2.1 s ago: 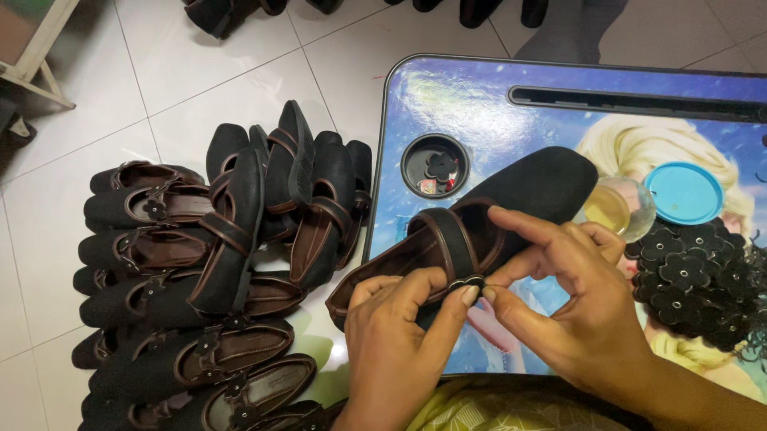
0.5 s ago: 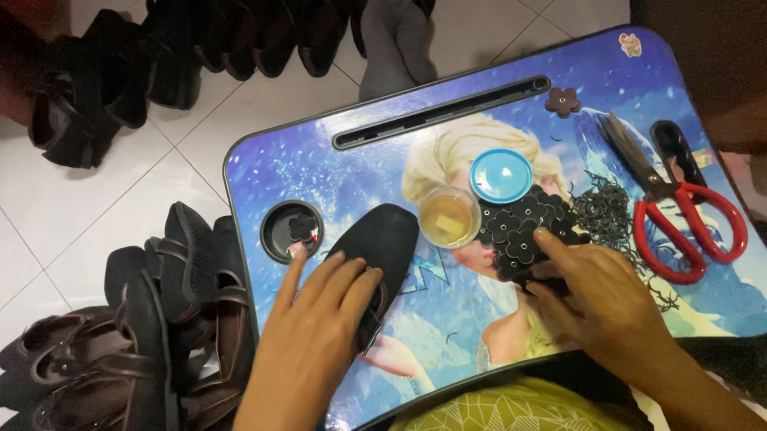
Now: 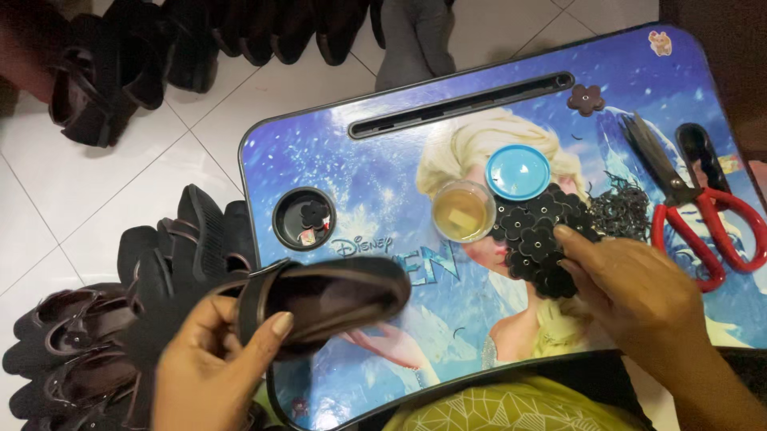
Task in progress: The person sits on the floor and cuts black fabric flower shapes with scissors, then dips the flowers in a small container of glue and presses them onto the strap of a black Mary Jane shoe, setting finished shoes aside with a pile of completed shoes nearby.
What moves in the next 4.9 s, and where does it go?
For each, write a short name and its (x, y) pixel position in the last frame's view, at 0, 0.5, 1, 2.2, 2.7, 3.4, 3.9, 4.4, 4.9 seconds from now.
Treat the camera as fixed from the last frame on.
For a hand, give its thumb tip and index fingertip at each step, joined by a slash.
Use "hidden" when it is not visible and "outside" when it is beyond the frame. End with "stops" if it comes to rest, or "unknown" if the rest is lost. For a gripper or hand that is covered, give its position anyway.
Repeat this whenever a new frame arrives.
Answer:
black Mary Jane shoe: (264, 311) (315, 312) stops
black fabric flower: (271, 267) (284, 280) stops
black fabric flower: (554, 278) (526, 297) (450, 315) (456, 299) (469, 319) (466, 317) (468, 317) (465, 318) (483, 357)
left hand: (279, 319)/(264, 316) (400, 342)/(374, 333) (455, 319)/(455, 303) (448, 314)/(440, 275) (446, 321)/(428, 274) (450, 321)/(395, 268) (447, 321)/(399, 268) (443, 323)/(403, 270) (461, 350)/(442, 291)
right hand: (567, 269)/(563, 229) (545, 295)/(556, 219) (467, 264)/(472, 220) (524, 337)/(498, 316) (556, 316)/(518, 298) (510, 336)/(484, 314) (505, 333)/(477, 308) (507, 332)/(482, 317) (503, 344)/(489, 310)

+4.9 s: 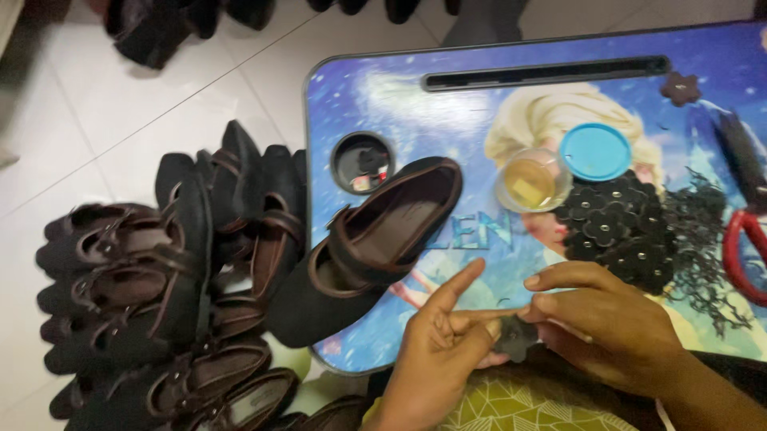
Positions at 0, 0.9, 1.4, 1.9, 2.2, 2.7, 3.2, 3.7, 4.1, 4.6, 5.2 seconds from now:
black Mary Jane shoe: (362, 249) (370, 262) (360, 268) (359, 268) (357, 271) (370, 275) (385, 280) stops
black fabric flower: (338, 217) (353, 224) (348, 227) (351, 227) (349, 230) (365, 234) (373, 240) hidden hidden hidden hidden
black fabric flower: (514, 338) (416, 297) (407, 298) (404, 294) (402, 296) (414, 308) (420, 320) hidden hidden hidden hidden
black fabric flower: hidden hidden hidden hidden hidden hidden hidden (637, 272) (646, 275) (546, 321) (501, 310)
left hand: (491, 327)/(476, 269) (409, 303)/(393, 289) (438, 316)/(401, 294) (431, 302)/(400, 295) (430, 301)/(401, 299) (430, 315)/(404, 308) (443, 322)/(410, 313) (412, 337)/(388, 307) (391, 330)/(391, 300) (507, 349)/(482, 306) (489, 320)/(492, 303)
right hand: (537, 329)/(536, 290) (455, 285)/(409, 199) (451, 284)/(391, 195) (449, 284)/(386, 196) (446, 286)/(386, 197) (452, 319)/(400, 210) (525, 349)/(514, 233) (659, 300)/outside (621, 286)/(707, 216) (572, 337)/(626, 241) (514, 248)/(527, 193)

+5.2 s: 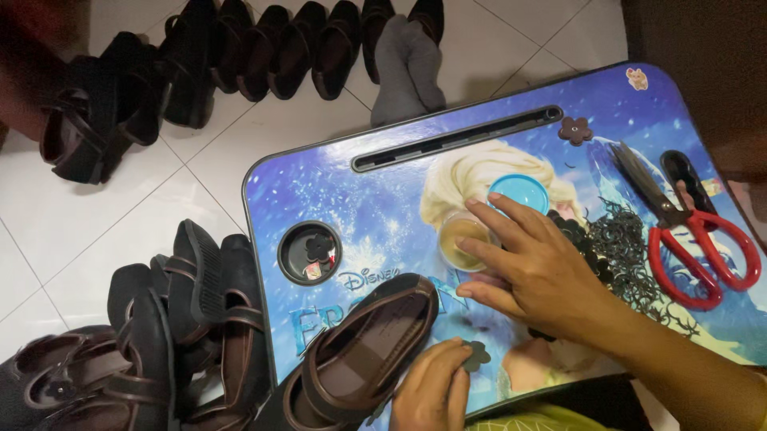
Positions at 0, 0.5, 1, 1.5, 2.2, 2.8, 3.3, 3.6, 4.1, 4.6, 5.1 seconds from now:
black fabric flower: (475, 354) (481, 366) (493, 358) (492, 358) (493, 365) (477, 359) (476, 368) (474, 366) (485, 363) (486, 368) (491, 381)
left hand: (465, 368)/(463, 350) (475, 372)/(472, 354) (479, 369)/(480, 346) (478, 372)/(447, 319) (472, 375)/(445, 321) (456, 369)/(433, 325) (456, 379)/(432, 330) (457, 374)/(433, 329) (465, 372)/(443, 325) (466, 376)/(446, 328) (468, 386)/(448, 334)
right hand: (465, 296)/(464, 243) (478, 315)/(488, 267) (524, 339)/(519, 302) (528, 379)/(499, 350) (530, 391)/(496, 363) (532, 343)/(512, 313) (462, 297)/(492, 268) (471, 309)/(502, 275) (531, 407)/(498, 375) (527, 405)/(494, 379) (547, 399)/(523, 369)

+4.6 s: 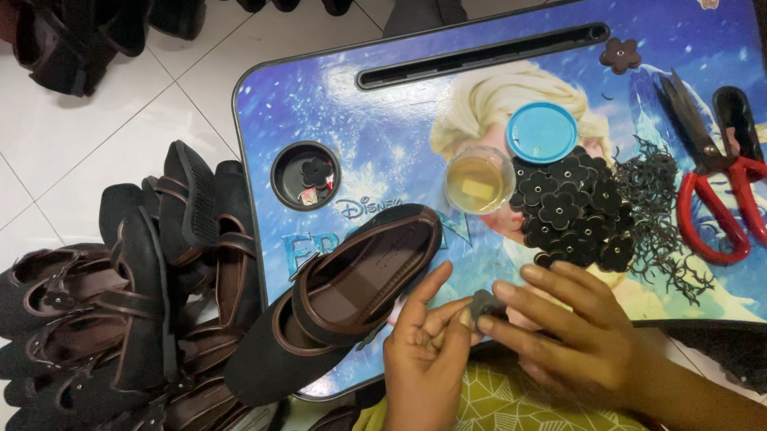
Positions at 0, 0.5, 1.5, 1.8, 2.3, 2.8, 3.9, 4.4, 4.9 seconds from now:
black Mary Jane shoe: (332, 303) (332, 303) (327, 289) (322, 285) (324, 284) (323, 289) (350, 278) (335, 282) (327, 299)
black fabric flower: (370, 337) (370, 337) (365, 325) (359, 320) (358, 318) (357, 322) (378, 324) (359, 326) (361, 335)
black fabric flower: (485, 310) (484, 328) (309, 351) (305, 321) (306, 314) (310, 315) (349, 311) (324, 327) (328, 337)
black fabric flower: hidden hidden hidden hidden hidden hidden (559, 259) (546, 263) (544, 268)
left hand: (464, 316)/(448, 269) (465, 325)/(450, 275) (337, 299)/(297, 249) (346, 282)/(291, 226) (366, 282)/(294, 217) (365, 281)/(300, 219) (360, 318)/(305, 265) (326, 332)/(260, 285) (469, 344)/(460, 329)
right hand: (524, 347)/(495, 320) (546, 343)/(528, 312) (399, 284)/(347, 205) (390, 263)/(343, 175) (392, 264)/(349, 174) (395, 269)/(351, 177) (630, 245)/(700, 146) (547, 284)/(559, 214) (550, 291)/(517, 233)

